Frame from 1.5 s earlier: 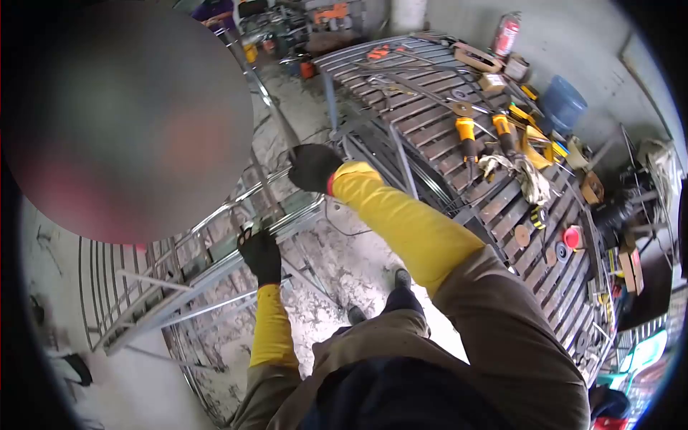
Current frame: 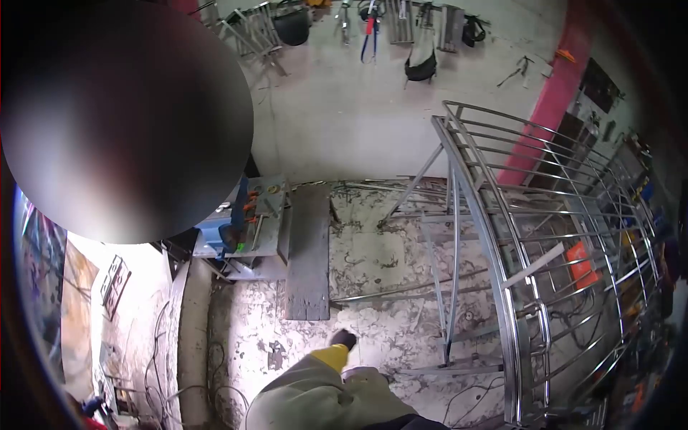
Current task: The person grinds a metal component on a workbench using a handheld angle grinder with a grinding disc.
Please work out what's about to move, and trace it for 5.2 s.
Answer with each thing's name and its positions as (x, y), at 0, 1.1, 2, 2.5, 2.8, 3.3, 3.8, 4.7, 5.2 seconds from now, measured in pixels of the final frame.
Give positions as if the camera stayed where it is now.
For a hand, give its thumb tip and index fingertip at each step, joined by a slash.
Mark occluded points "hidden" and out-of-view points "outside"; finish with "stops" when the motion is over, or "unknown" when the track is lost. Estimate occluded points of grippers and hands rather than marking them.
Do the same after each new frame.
left hand: (352, 338)/(351, 338) (295, 417)/(296, 418) (305, 372)/(304, 374) (308, 376)/(305, 371) (318, 367)/(316, 365) (319, 372)/(315, 366) (330, 373)/(327, 368) (434, 368)/(437, 365) outside/(560, 424)
right hand: (553, 418)/(561, 414) (569, 404)/(572, 401) (556, 417)/(567, 412) (554, 416)/(557, 415) (556, 417)/(555, 418) (558, 419)/(554, 421) outside outside outside

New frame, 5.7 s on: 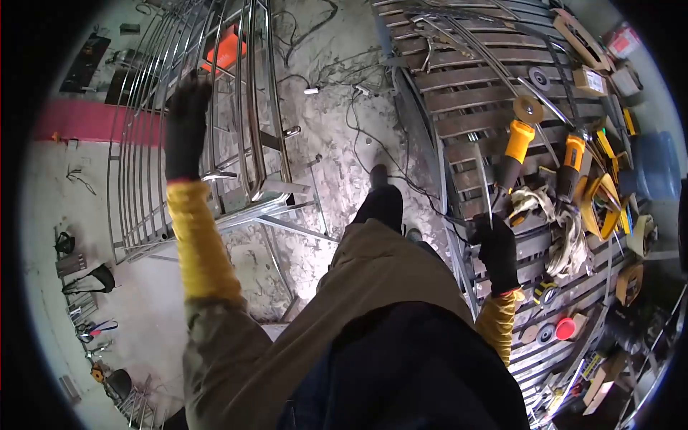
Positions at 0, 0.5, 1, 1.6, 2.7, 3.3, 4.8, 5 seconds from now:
yellow and black angle grinder: (516, 148) (516, 148) (516, 146) (508, 124) hidden outside hidden outside
short flat metal strip: (484, 191) (523, 155) (528, 132) (539, 103) hidden outside outside outside
left hand: (206, 101)/(208, 82) (257, 29)/(249, 29) (261, 29)/(243, 26) (260, 31)/(242, 28) (258, 32)/(246, 24) (255, 41)/(247, 31) outside outside
right hand: (480, 223)/(476, 224) (509, 173)/(512, 173) (505, 145)/(524, 150) (510, 114)/(505, 118) unknown

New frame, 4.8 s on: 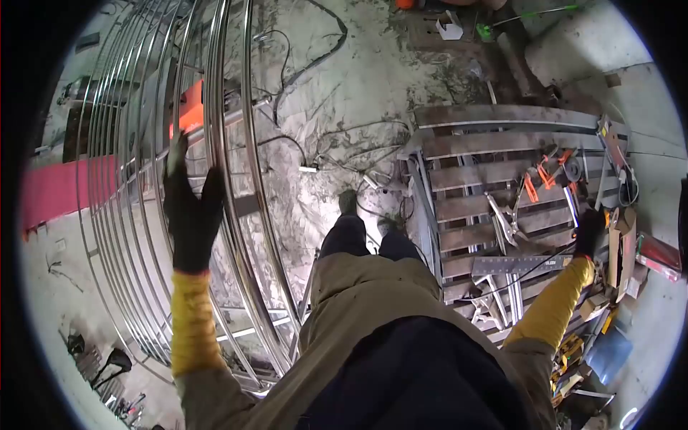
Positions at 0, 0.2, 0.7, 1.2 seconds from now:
short flat metal strip: (601, 193) (579, 167) (488, 92) (482, 107)
left hand: (210, 169)/(186, 137) (249, 79)/(230, 65) (241, 79)/(229, 45) outside
right hand: (585, 210)/(590, 204) (540, 148)/(540, 137) (491, 95)/(493, 93) (490, 113)/(493, 109)

